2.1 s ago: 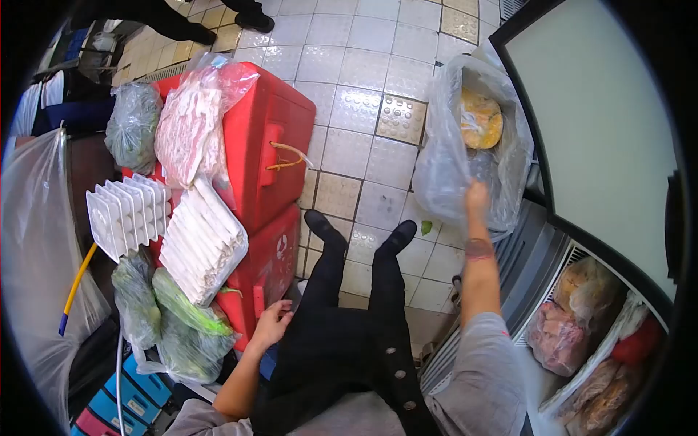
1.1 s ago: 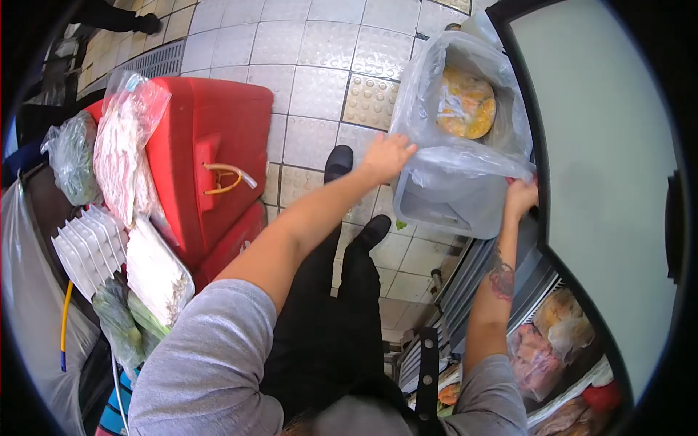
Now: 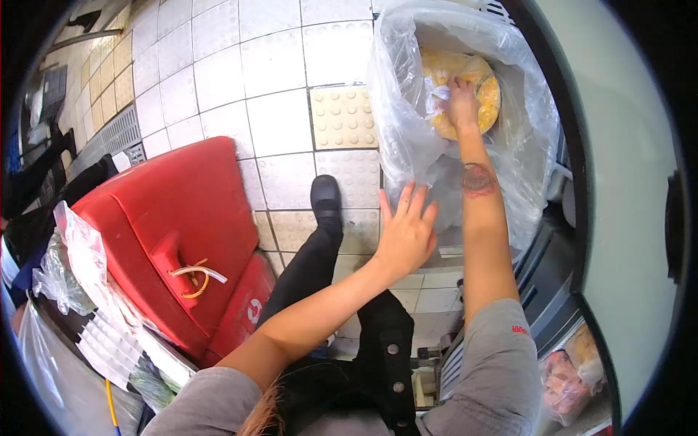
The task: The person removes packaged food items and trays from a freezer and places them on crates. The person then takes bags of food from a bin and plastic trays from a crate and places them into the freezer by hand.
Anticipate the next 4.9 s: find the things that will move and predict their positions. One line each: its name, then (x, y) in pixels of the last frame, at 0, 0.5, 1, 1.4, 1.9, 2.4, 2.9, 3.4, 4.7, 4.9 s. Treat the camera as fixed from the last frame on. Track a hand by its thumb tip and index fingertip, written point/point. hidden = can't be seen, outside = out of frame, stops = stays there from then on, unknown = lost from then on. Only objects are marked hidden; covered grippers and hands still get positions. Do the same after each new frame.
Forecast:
large clear outer bag for yellow food packs: (462, 93) (456, 125) (440, 162) (443, 168) (435, 161) (422, 160) (411, 174) (413, 179) (417, 191) (411, 240)
knotted bag of yellow food: hidden hidden hidden hidden hidden hidden hidden hidden (424, 212) (438, 253)
left hand: (427, 234)/(432, 204) (419, 234)/(425, 206) (436, 195)/(425, 188) (442, 204)/(440, 191) (443, 191)/(446, 196) (435, 204)/(431, 217) (396, 198)/(406, 207) (396, 239)/(382, 253) (338, 266)/(339, 268) (330, 245)/(332, 254)
right hand: (447, 99)/(451, 85) (437, 183)/(438, 171) (408, 217)/(414, 204) (409, 223)/(422, 210) (466, 223)/(469, 209) (470, 163)/(469, 162) (432, 204)/(431, 192) (464, 162)/(464, 163) (396, 245)/(407, 243) (394, 289)/(403, 289)

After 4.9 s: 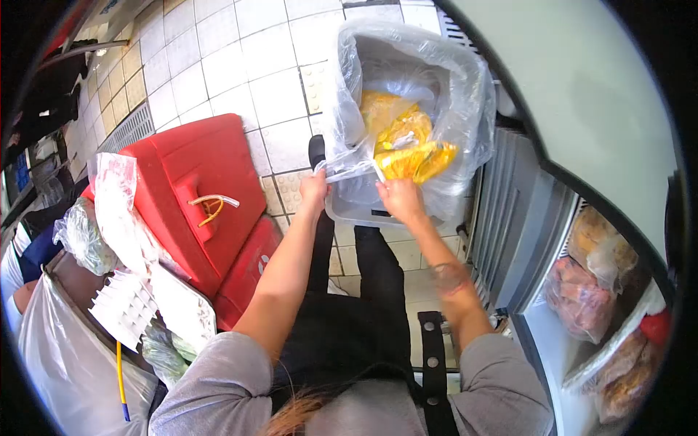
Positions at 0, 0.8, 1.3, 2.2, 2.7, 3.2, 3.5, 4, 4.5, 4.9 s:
knotted bag of yellow food: (414, 160) (464, 297) (504, 393) hidden hidden hidden hidden hidden hidden hidden
left hand: (325, 169)/(328, 179) (373, 151)/(392, 154) (336, 44)/(340, 57) unknown
right hand: (380, 187)/(389, 191) (454, 336)/(456, 339) outside unknown

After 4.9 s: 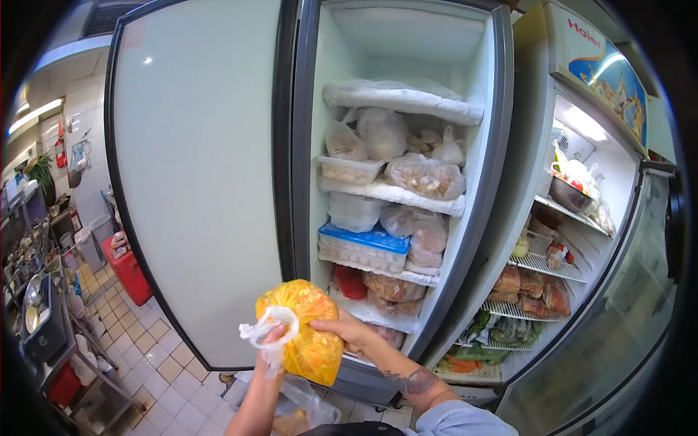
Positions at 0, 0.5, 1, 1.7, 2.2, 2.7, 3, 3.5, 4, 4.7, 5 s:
knotted bag of yellow food: (302, 329) (397, 133) (401, 40) hidden hidden hidden hidden hidden hidden hidden hidden
knotted bag of yellow food: hidden hidden hidden hidden hidden (278, 424) (280, 426) (269, 402) (249, 372) (337, 238) (408, 130)
left hand: (276, 323)/(286, 313) (370, 84)/(379, 89) (394, 89)/(390, 87) (367, 138)/(362, 117) (251, 418)/(242, 411) (290, 434)/(282, 431) outside/(281, 434) (267, 419)/(281, 415) (251, 387)/(250, 375) (314, 203)/(316, 193) (382, 109)/(381, 85)
right hand: (312, 324)/(307, 301) (425, 135)/(424, 116) (403, 46)/(406, 41) (355, 73)/(354, 63) (283, 388)/(283, 388) (276, 423)/(273, 415) (280, 425)/(279, 419) (279, 412)/(279, 410) (293, 376)/(283, 359) (366, 235)/(354, 223) (441, 108)/(424, 98)

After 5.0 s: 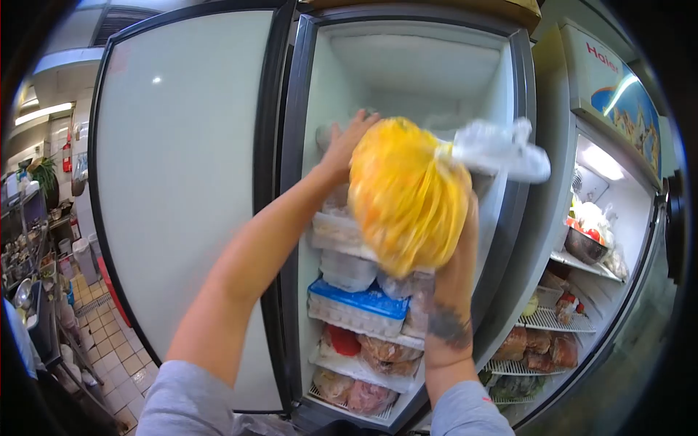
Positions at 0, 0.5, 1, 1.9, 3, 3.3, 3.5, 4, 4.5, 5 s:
knotted bag of yellow food: hidden hidden hidden outside outside (252, 428) (267, 407) (397, 194) hidden hidden
left hand: (381, 159)/(380, 129) (409, 163)/(403, 132) (327, 336)/(326, 316) outside outside (222, 427)/(229, 416) (244, 389)/(248, 377) (303, 229)/(330, 243) (280, 318)/(295, 325) (244, 430)/(250, 432)
right hand: (453, 166)/(432, 151) (431, 80)/(433, 94) (350, 201)/(335, 191) outside outside (268, 422)/(254, 404) (291, 414)/(272, 408) (461, 187)/(435, 167) (496, 89)/(481, 102) (252, 356)/(247, 353)

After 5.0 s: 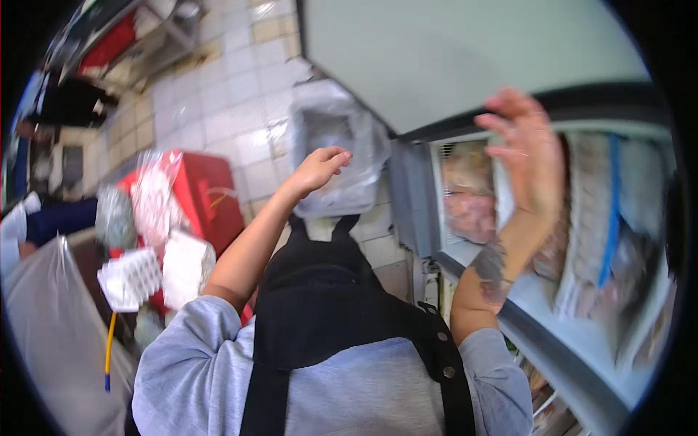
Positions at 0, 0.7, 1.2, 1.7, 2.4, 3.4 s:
knotted bag of yellow food: hidden (320, 180) (325, 181) (331, 154) (408, 186) hidden
left hand: (347, 156)/(350, 159) (312, 190)/(311, 187) (301, 190)/(302, 189) (300, 179)/(296, 174) (380, 146)/(422, 141) unknown
right hand: (525, 126)/(511, 100) (319, 173)/(321, 171) (333, 187)/(335, 188) (338, 162)/(336, 167) (432, 234)/(481, 175) unknown

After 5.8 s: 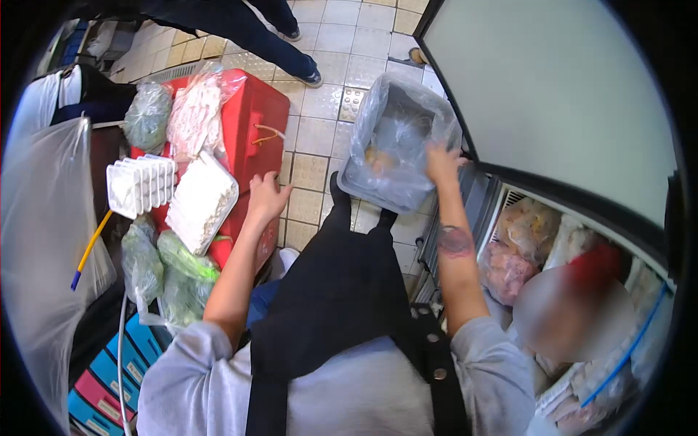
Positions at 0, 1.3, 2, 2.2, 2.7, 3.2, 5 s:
gray plastic bin with clear liner: (399, 144) (386, 131) stops
knotted bag of yellow food: (378, 161) (373, 167) (415, 138) (422, 153) (410, 174) (371, 184) hidden
small clear plastic bag: hidden hidden (406, 110) (421, 118) (450, 146) (459, 144) hidden
left hand: (290, 187)/(274, 173) (340, 157)/(340, 150) (398, 127)/(406, 129) (391, 116)/(415, 125) (388, 142)/(424, 142) (362, 169)/(379, 170) unknown
right hand: (426, 153)/(427, 143) (374, 169)/(377, 171) (426, 145)/(424, 151) (444, 151)/(435, 155) (448, 169)/(459, 182) (526, 131)/(525, 134) unknown

